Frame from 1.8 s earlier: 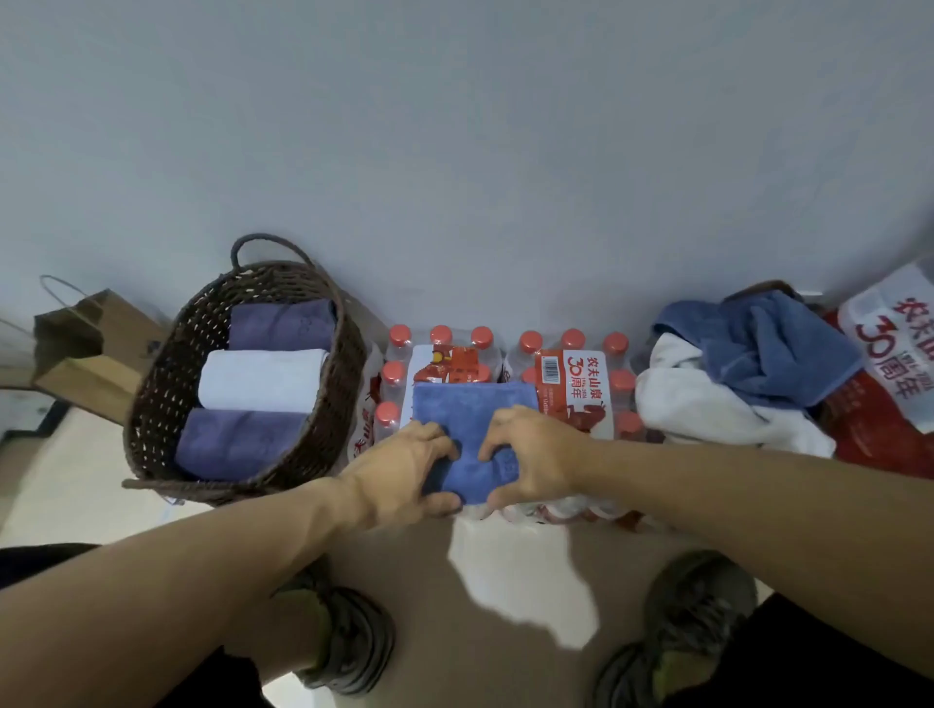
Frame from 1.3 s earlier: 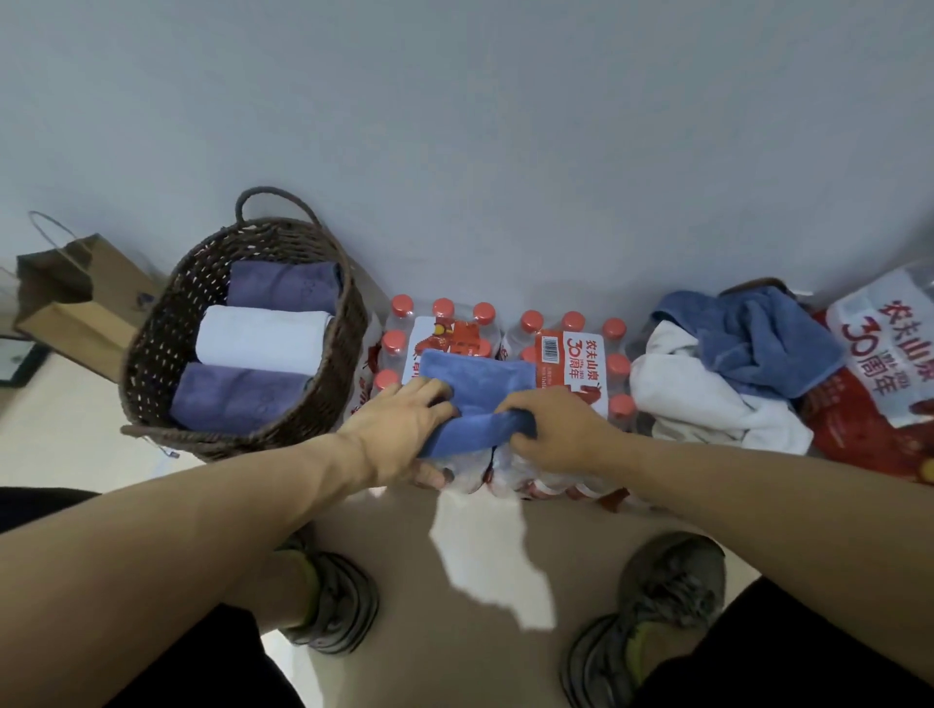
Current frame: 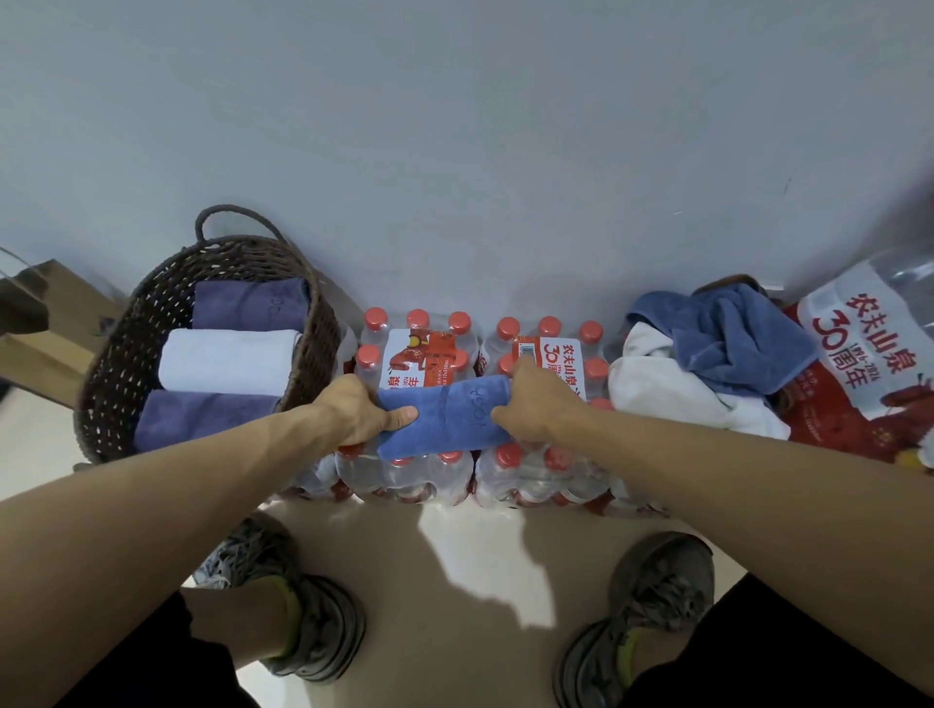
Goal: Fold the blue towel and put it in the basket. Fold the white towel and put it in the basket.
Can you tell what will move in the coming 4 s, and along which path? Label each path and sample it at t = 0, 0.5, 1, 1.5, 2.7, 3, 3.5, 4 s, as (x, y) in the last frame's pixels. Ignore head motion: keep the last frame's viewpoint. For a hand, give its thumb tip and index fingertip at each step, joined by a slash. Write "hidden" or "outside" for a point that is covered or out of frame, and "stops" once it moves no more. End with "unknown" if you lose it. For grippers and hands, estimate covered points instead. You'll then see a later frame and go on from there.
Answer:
blue towel with YOGA lettering: (444, 416) (475, 391) (362, 383) (239, 371) (247, 423) (221, 423) stops
white towel: (674, 390) (674, 390) (674, 390) (674, 390) (674, 390) (674, 390) (674, 390) (699, 426)
crumpled blue towel: (730, 337) (730, 337) (730, 337) (730, 337) (730, 337) (730, 337) (721, 338) (710, 334)
left hand: (417, 411)/(389, 411) (463, 407)/(458, 365) (315, 340)/(342, 294) (133, 357)/(163, 335) (156, 397)/(175, 383) (280, 312)/(277, 317) (683, 356)/(676, 311) (695, 414)/(672, 397)
right hand: (503, 407)/(513, 383) (444, 415)/(443, 321) (334, 384)/(351, 373) (213, 357)/(216, 325) (228, 454)/(226, 399) (393, 375)/(391, 347) (744, 341)/(763, 306) (756, 348)/(763, 322)

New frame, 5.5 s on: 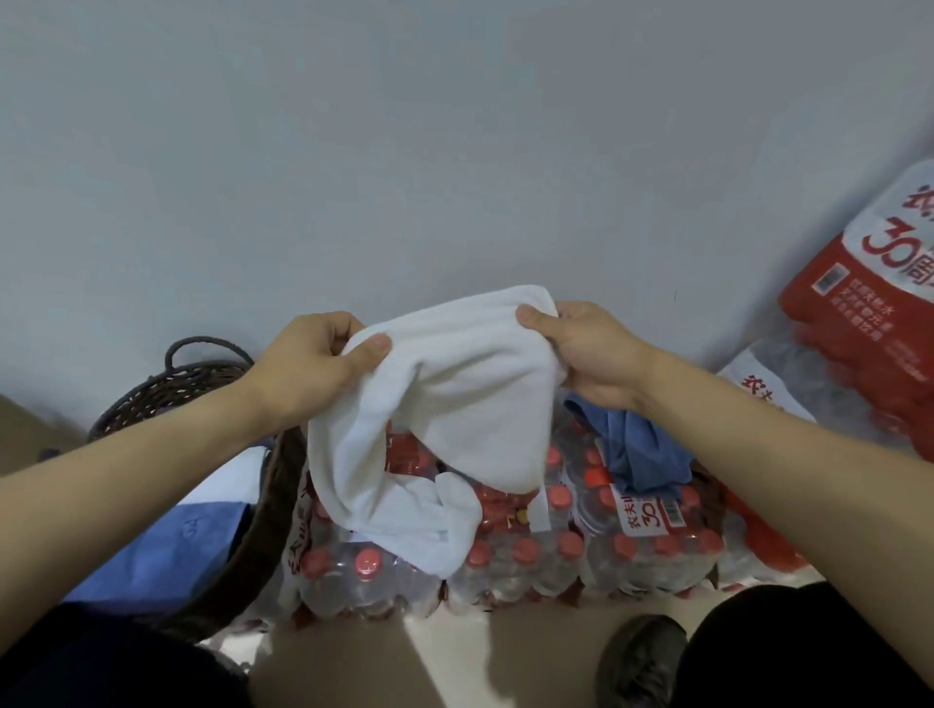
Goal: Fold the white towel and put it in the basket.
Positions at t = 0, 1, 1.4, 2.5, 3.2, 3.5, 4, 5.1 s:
white towel: (438, 409) (477, 442) (471, 455) (392, 561) (449, 539) (455, 518) (460, 522) (452, 513)
left hand: (387, 335)/(370, 360) (420, 416)/(395, 392) (509, 402)/(511, 343) (369, 492)/(348, 494) (399, 478)/(372, 471) (387, 442)/(377, 437) (389, 416)/(361, 425) (391, 396)/(359, 393)
right hand: (517, 310)/(502, 323) (536, 370)/(568, 369) (488, 390)/(484, 369) (432, 621)/(433, 597) (513, 492)/(520, 476) (519, 444)/(524, 417) (497, 425)/(513, 427) (533, 412)/(533, 409)

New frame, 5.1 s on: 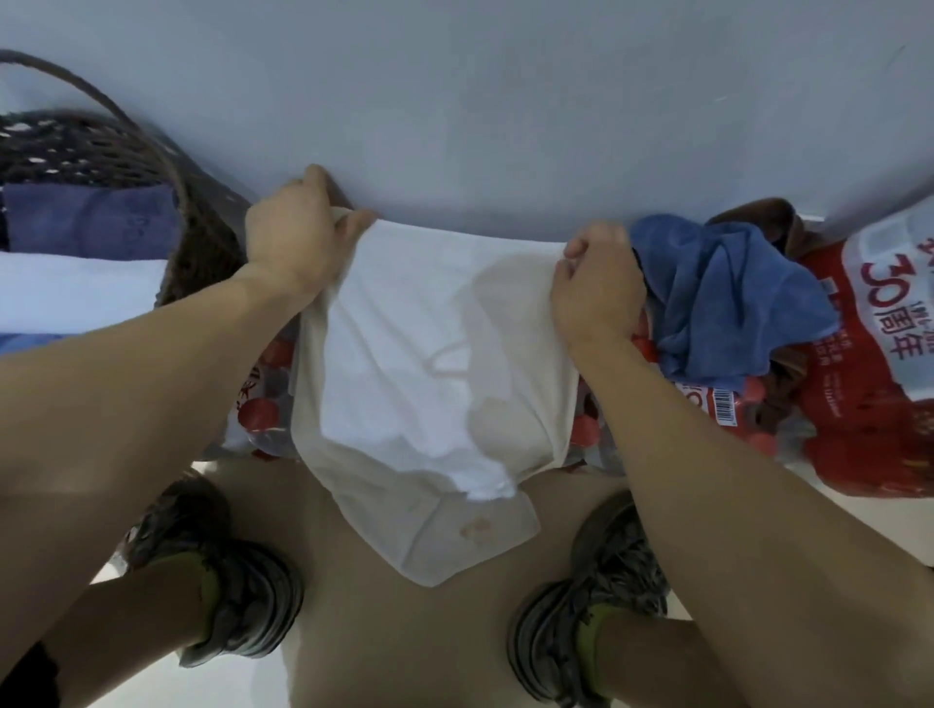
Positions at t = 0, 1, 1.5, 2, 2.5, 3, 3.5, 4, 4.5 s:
white towel: (441, 372) (427, 407) (428, 396) (434, 389) (428, 382) (424, 387) (426, 391) (436, 413) (421, 399)
left hand: (367, 207)/(323, 198) (293, 362)/(276, 384) (374, 319)/(356, 272) (377, 289)/(334, 235) (515, 402)/(522, 342) (513, 403)/(521, 342) (515, 401)/(520, 341) (499, 407)/(521, 348) (491, 547)/(448, 499)
right hand: (569, 256)/(571, 250) (488, 325)/(516, 292) (479, 326)/(499, 274) (496, 320)/(519, 270) (547, 444)/(551, 468) (495, 467)/(508, 465) (468, 545)/(477, 525) (458, 558)/(476, 539) (441, 485)/(437, 498)

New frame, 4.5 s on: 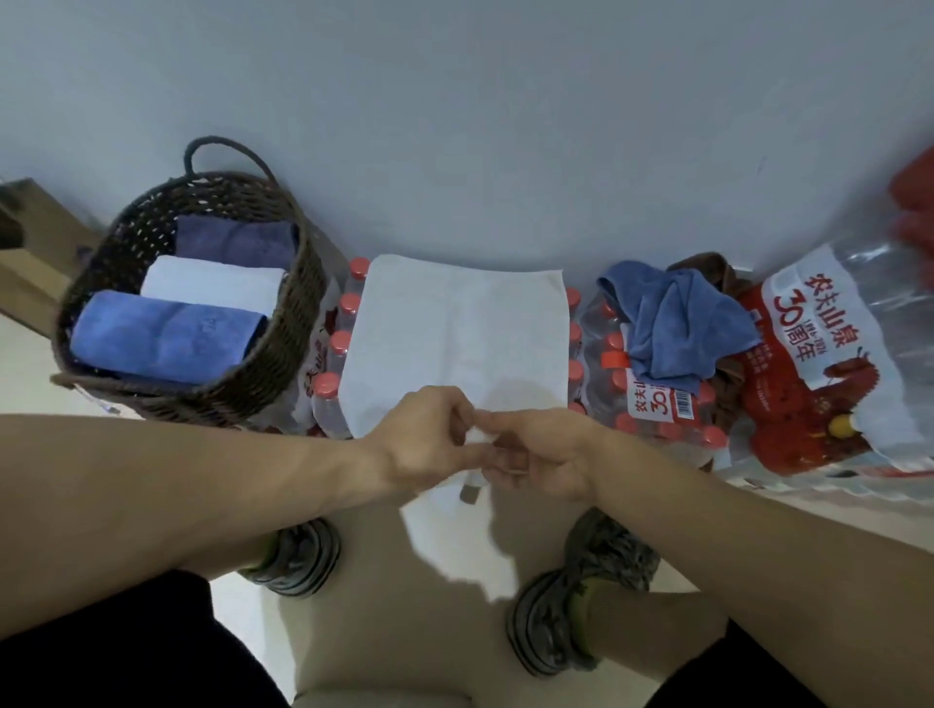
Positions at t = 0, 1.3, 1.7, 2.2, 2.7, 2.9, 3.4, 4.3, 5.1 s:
left hand: (502, 458)/(472, 431) (472, 400)/(463, 404) (459, 395)/(425, 404) (500, 357)/(457, 361) (389, 364)/(369, 363) (381, 277)/(373, 284) (380, 292)/(363, 276) (388, 420)/(371, 424) (375, 415)/(359, 431)
right hand: (467, 420)/(463, 433) (499, 376)/(498, 388) (559, 384)/(562, 400) (480, 341)/(484, 353) (534, 331)/(532, 347) (550, 328)/(550, 341) (576, 337)/(568, 338) (526, 366)/(537, 346) (388, 259)/(401, 253)

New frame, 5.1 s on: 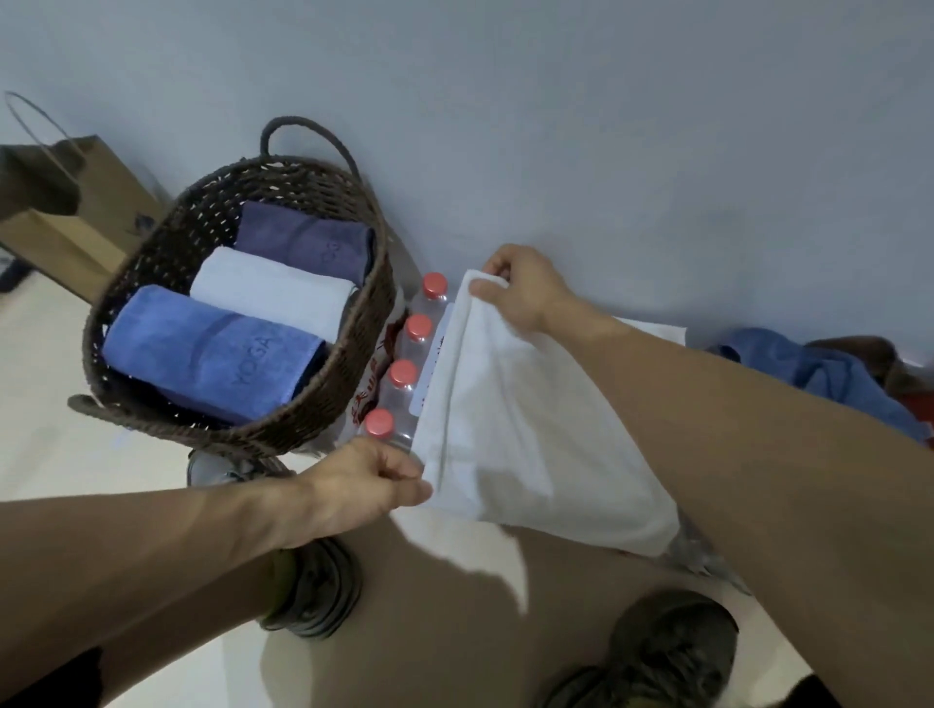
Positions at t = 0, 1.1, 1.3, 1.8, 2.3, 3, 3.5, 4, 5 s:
white towel: (533, 431) (509, 433) (514, 421) (509, 433) (507, 444) (516, 423) (525, 415) stops
left hand: (433, 482)/(410, 495) (394, 503)/(372, 490) (391, 504)/(367, 492) (391, 502)/(376, 513) (383, 526)/(361, 519) (411, 440)/(399, 450) (486, 340)/(468, 292) (486, 340)/(471, 288) (471, 303)/(465, 291)
right hand: (471, 284)/(487, 279) (467, 285)/(476, 291) (478, 255)/(477, 275) (458, 301)/(465, 296) (456, 311)/(472, 309) (466, 271)/(481, 262) (637, 364)/(657, 369) (638, 358)/(647, 378) (638, 368)/(641, 361)

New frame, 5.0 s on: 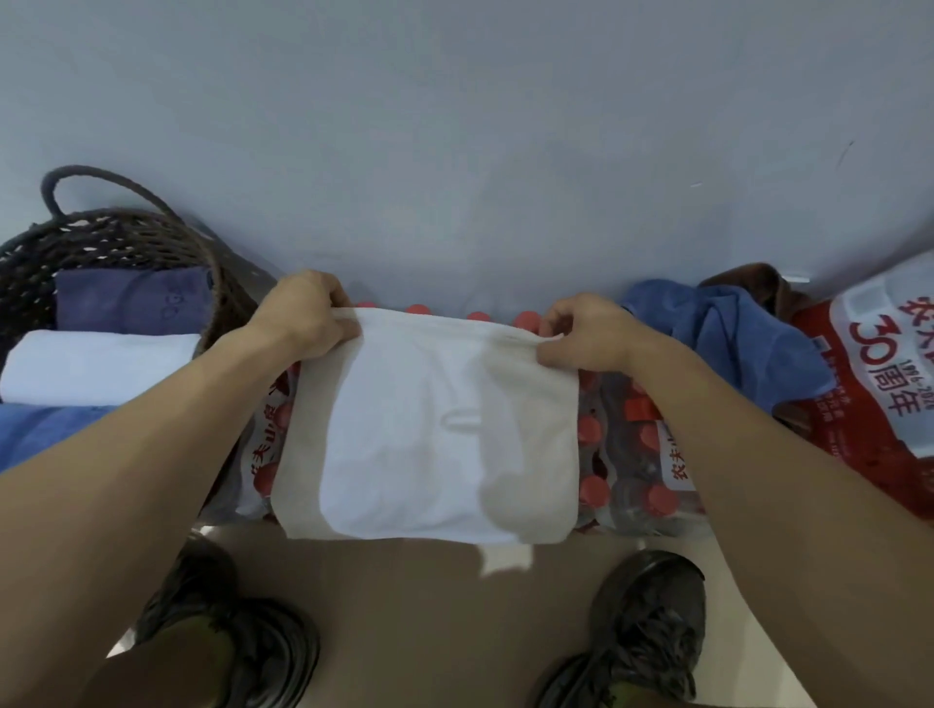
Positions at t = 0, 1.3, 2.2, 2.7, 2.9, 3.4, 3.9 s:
left hand: (353, 322)/(344, 311) (326, 299)/(326, 309) (506, 360)/(508, 311) (532, 375)/(534, 321) (533, 372)/(534, 318) (564, 399)/(571, 343) (560, 424)/(546, 439)
right hand: (541, 348)/(543, 341) (564, 297)/(575, 325) (564, 291)/(570, 331) (536, 501)/(546, 488) (562, 519)/(571, 522) (551, 566)/(560, 559) (569, 484)/(574, 461)

